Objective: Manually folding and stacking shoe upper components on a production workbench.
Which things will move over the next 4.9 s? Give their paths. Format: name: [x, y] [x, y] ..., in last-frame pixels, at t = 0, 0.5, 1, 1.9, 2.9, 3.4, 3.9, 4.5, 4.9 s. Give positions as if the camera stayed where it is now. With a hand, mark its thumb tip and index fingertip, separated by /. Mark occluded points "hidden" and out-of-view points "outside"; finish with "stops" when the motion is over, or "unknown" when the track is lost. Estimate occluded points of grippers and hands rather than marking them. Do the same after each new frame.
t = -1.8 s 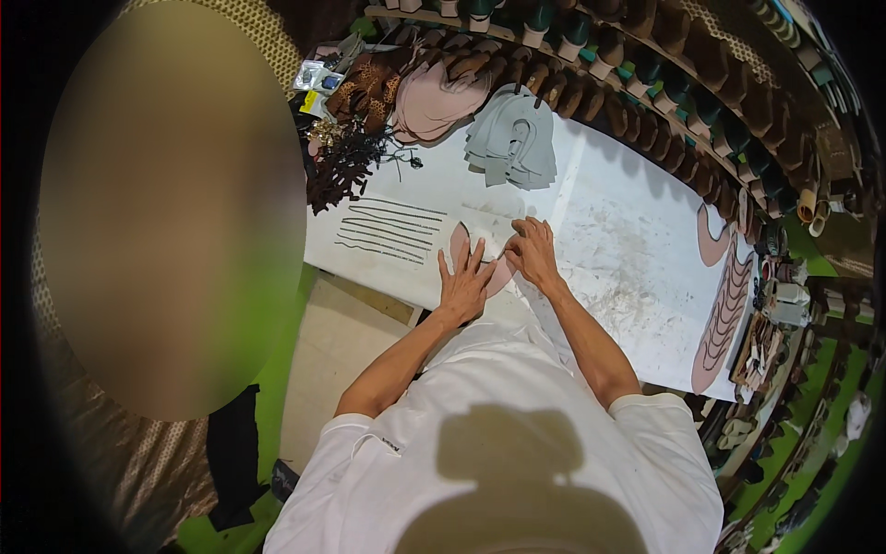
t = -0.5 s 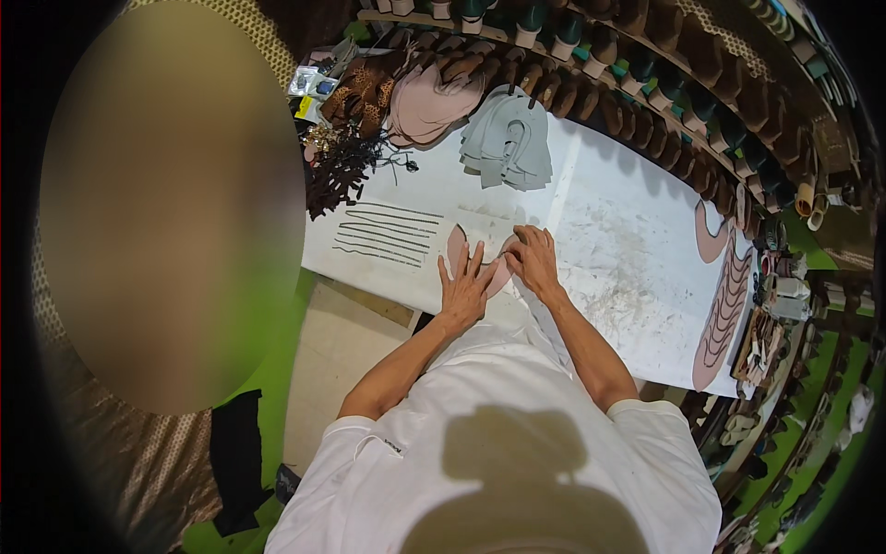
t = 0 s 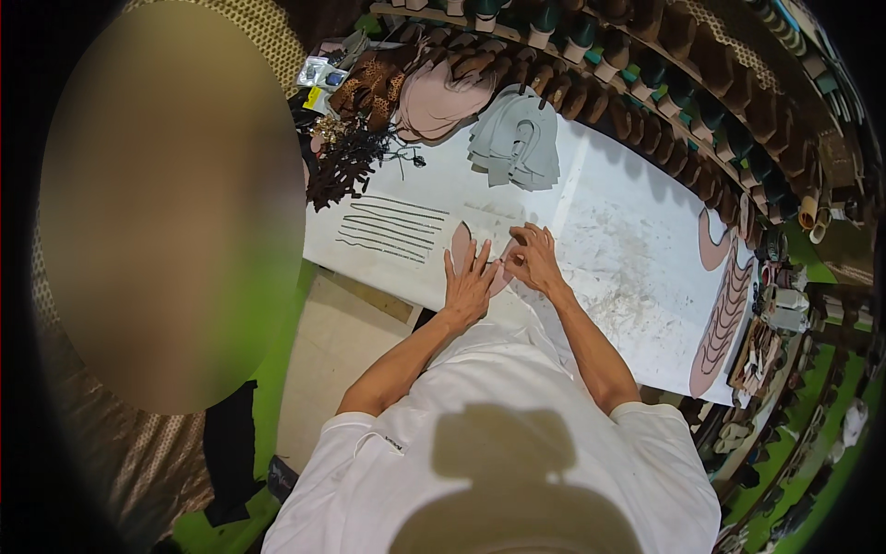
right hand: [510, 265]/[514, 260] [510, 250]/[512, 246] [511, 250]/[512, 248] [514, 248]/[518, 245] [515, 246]/[517, 242] [516, 242]/[519, 240] [518, 240]/[522, 238] stops

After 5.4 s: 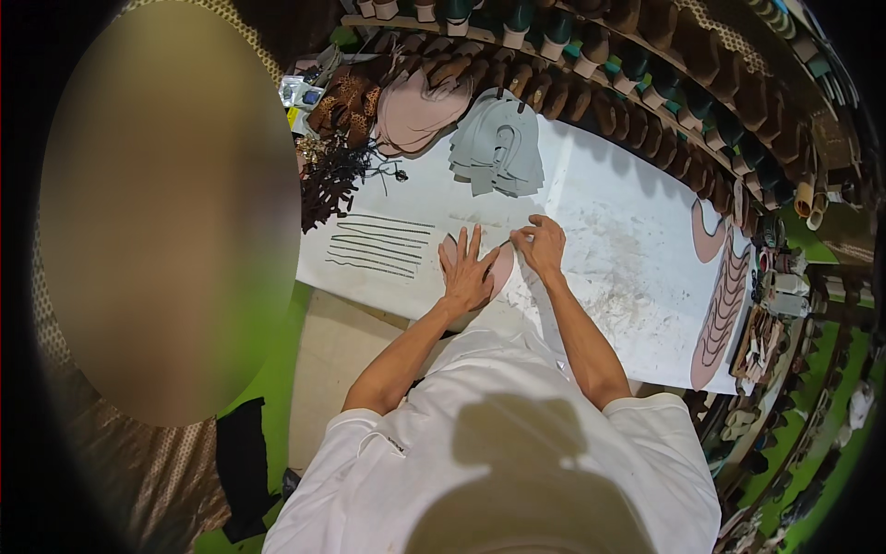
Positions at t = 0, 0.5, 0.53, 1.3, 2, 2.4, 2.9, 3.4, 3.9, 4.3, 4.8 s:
pink shoe upper with black trim: [480, 283] [479, 289] [478, 289] [472, 287] [480, 282] [499, 307] [575, 366] [659, 333] [694, 271] [697, 258] [701, 256]
left hand: [488, 278]/[498, 250] [472, 284]/[475, 258] [469, 286]/[472, 261] [453, 282]/[429, 252] [449, 261]/[447, 264] [466, 287]/[459, 283] [547, 341]/[539, 334] [635, 304]/[630, 299] [668, 244]/[662, 241] [665, 228]/[660, 226] [660, 231]/[653, 210]
right hand: [515, 236]/[520, 238] [506, 267]/[503, 255] [503, 271]/[499, 259] [502, 276]/[515, 264] [515, 264]/[518, 264] [536, 286]/[537, 284] [607, 349]/[608, 346] [680, 325]/[681, 323] [705, 267]/[705, 266] [706, 251]/[707, 250] [705, 251]/[709, 246]

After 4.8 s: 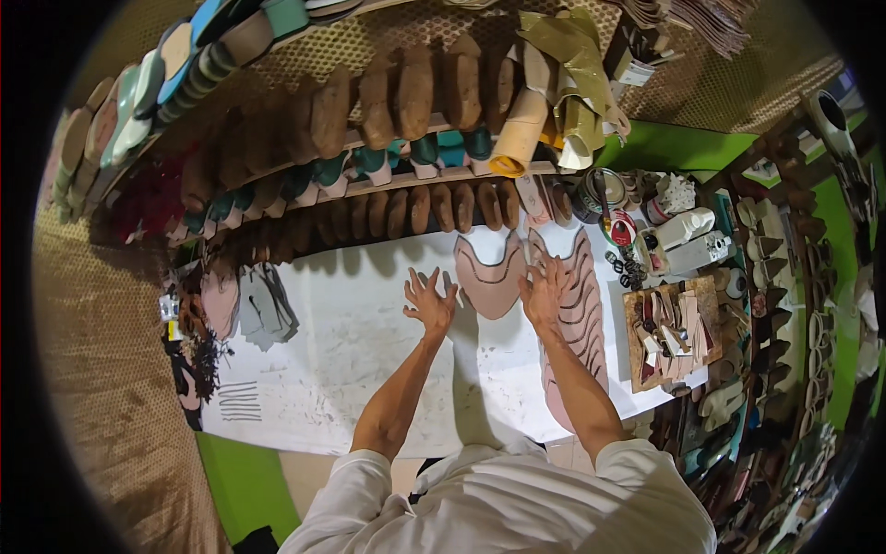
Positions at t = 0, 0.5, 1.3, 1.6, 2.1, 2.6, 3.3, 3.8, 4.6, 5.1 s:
pink U-shaped shoe upper: hidden hidden hidden hidden [226, 301] [216, 281] [252, 370] [299, 417] stops
thin black trim strip: [238, 384] [238, 384] [238, 384] [238, 384] [238, 384] [238, 384] [238, 384] [238, 384] [238, 384] [262, 392]
left hand: [455, 289]/[439, 272] [363, 369]/[339, 353] [261, 435]/[244, 424] [246, 415]/[232, 400] [233, 367]/[228, 352] [246, 323]/[245, 307] [250, 381]/[242, 361] [254, 406]/[248, 389] [262, 388]/[258, 375] [273, 389]/[273, 386]
right hand: [520, 280]/[527, 269] [409, 341]/[412, 332] [270, 372]/[270, 365] [244, 329]/[244, 322] [237, 306]/[240, 302] [220, 270]/[223, 263] [271, 382]/[266, 376] [312, 435]/[315, 433] [274, 377]/[275, 373] [292, 393]/[294, 391]

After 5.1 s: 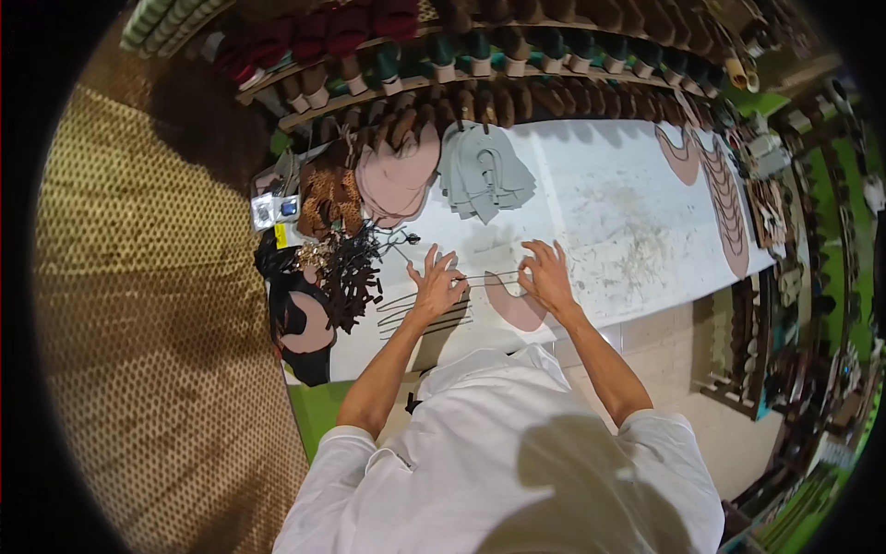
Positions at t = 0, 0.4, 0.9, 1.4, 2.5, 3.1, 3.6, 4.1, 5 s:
thin black trim strip: [491, 274] [532, 298] [530, 301] [535, 300] [532, 286] stops
left hand: [465, 287]/[461, 285] [488, 300]/[486, 297] [470, 298]/[483, 282] [471, 298]/[486, 280] [472, 299]/[486, 279] [470, 299]/[485, 280] [474, 297]/[489, 275] stops
right hand: [521, 274]/[525, 270] [577, 309]/[580, 307] [573, 303]/[576, 298] [498, 310]/[500, 308] [495, 277]/[497, 275] [495, 277]/[497, 274] [494, 278]/[497, 274] [511, 283]/[514, 283] [505, 289]/[510, 289]

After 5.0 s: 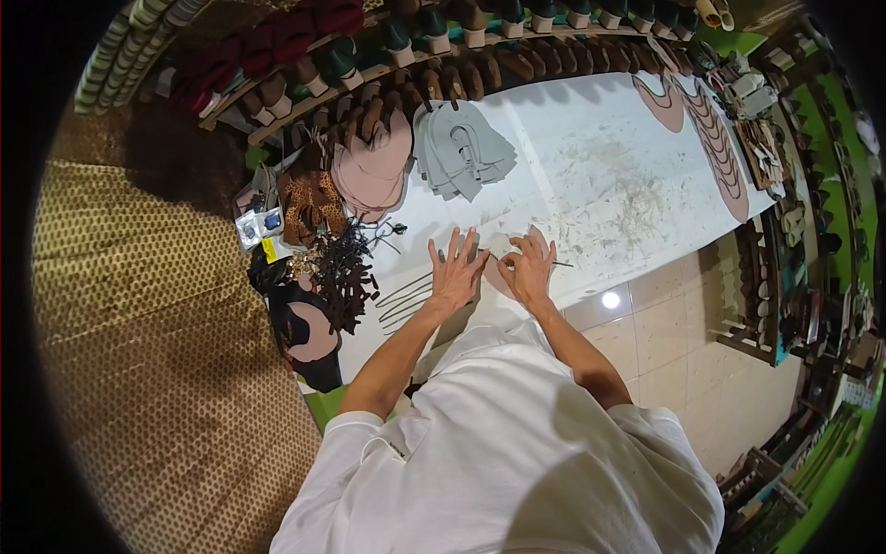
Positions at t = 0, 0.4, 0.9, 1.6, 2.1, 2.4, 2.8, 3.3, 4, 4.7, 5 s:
left hand: [473, 272]/[488, 252] [475, 275]/[491, 254] [475, 276]/[493, 256] [481, 279]/[494, 261] [482, 278]/[494, 259] [481, 279]/[496, 258] [485, 280]/[500, 265] [489, 286]/[502, 267] stops
right hand: [502, 264]/[506, 264] [502, 265]/[505, 265] [500, 267]/[503, 266] [512, 273]/[517, 266] [510, 278]/[514, 277] [511, 277]/[513, 277] [511, 274]/[514, 274] [510, 276]/[513, 271] [532, 276]/[536, 272] [540, 277]/[545, 271] [527, 279]/[530, 273]

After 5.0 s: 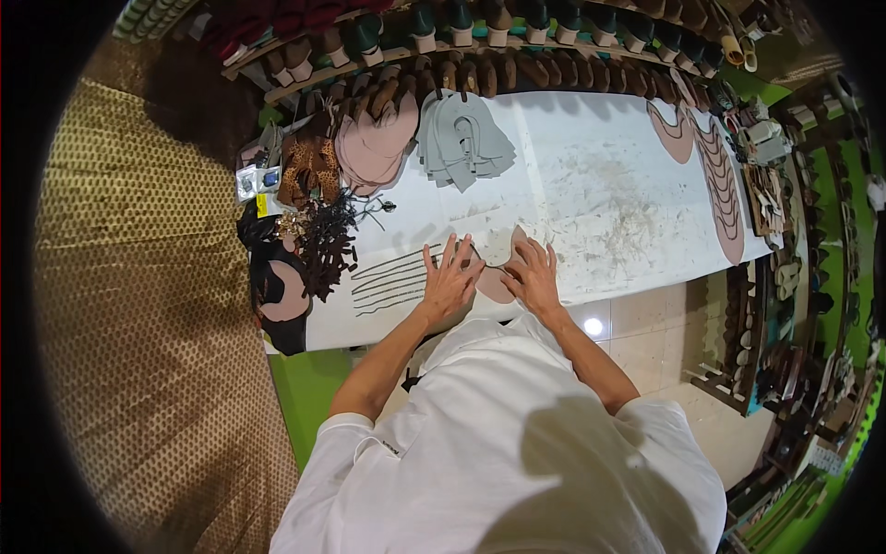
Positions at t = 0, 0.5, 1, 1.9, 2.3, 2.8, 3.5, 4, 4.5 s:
left hand: [470, 282]/[483, 265] [471, 282]/[482, 264] [472, 283]/[483, 264] [476, 284]/[488, 267] [479, 285]/[492, 267] [489, 288]/[496, 268] stops
right hand: [505, 278]/[509, 274] [502, 277]/[510, 276] [505, 276]/[510, 278] [505, 269]/[510, 270] [506, 270]/[510, 270] [511, 276]/[519, 265] [520, 281]/[524, 278] [524, 261]/[526, 257] [524, 260]/[525, 257]

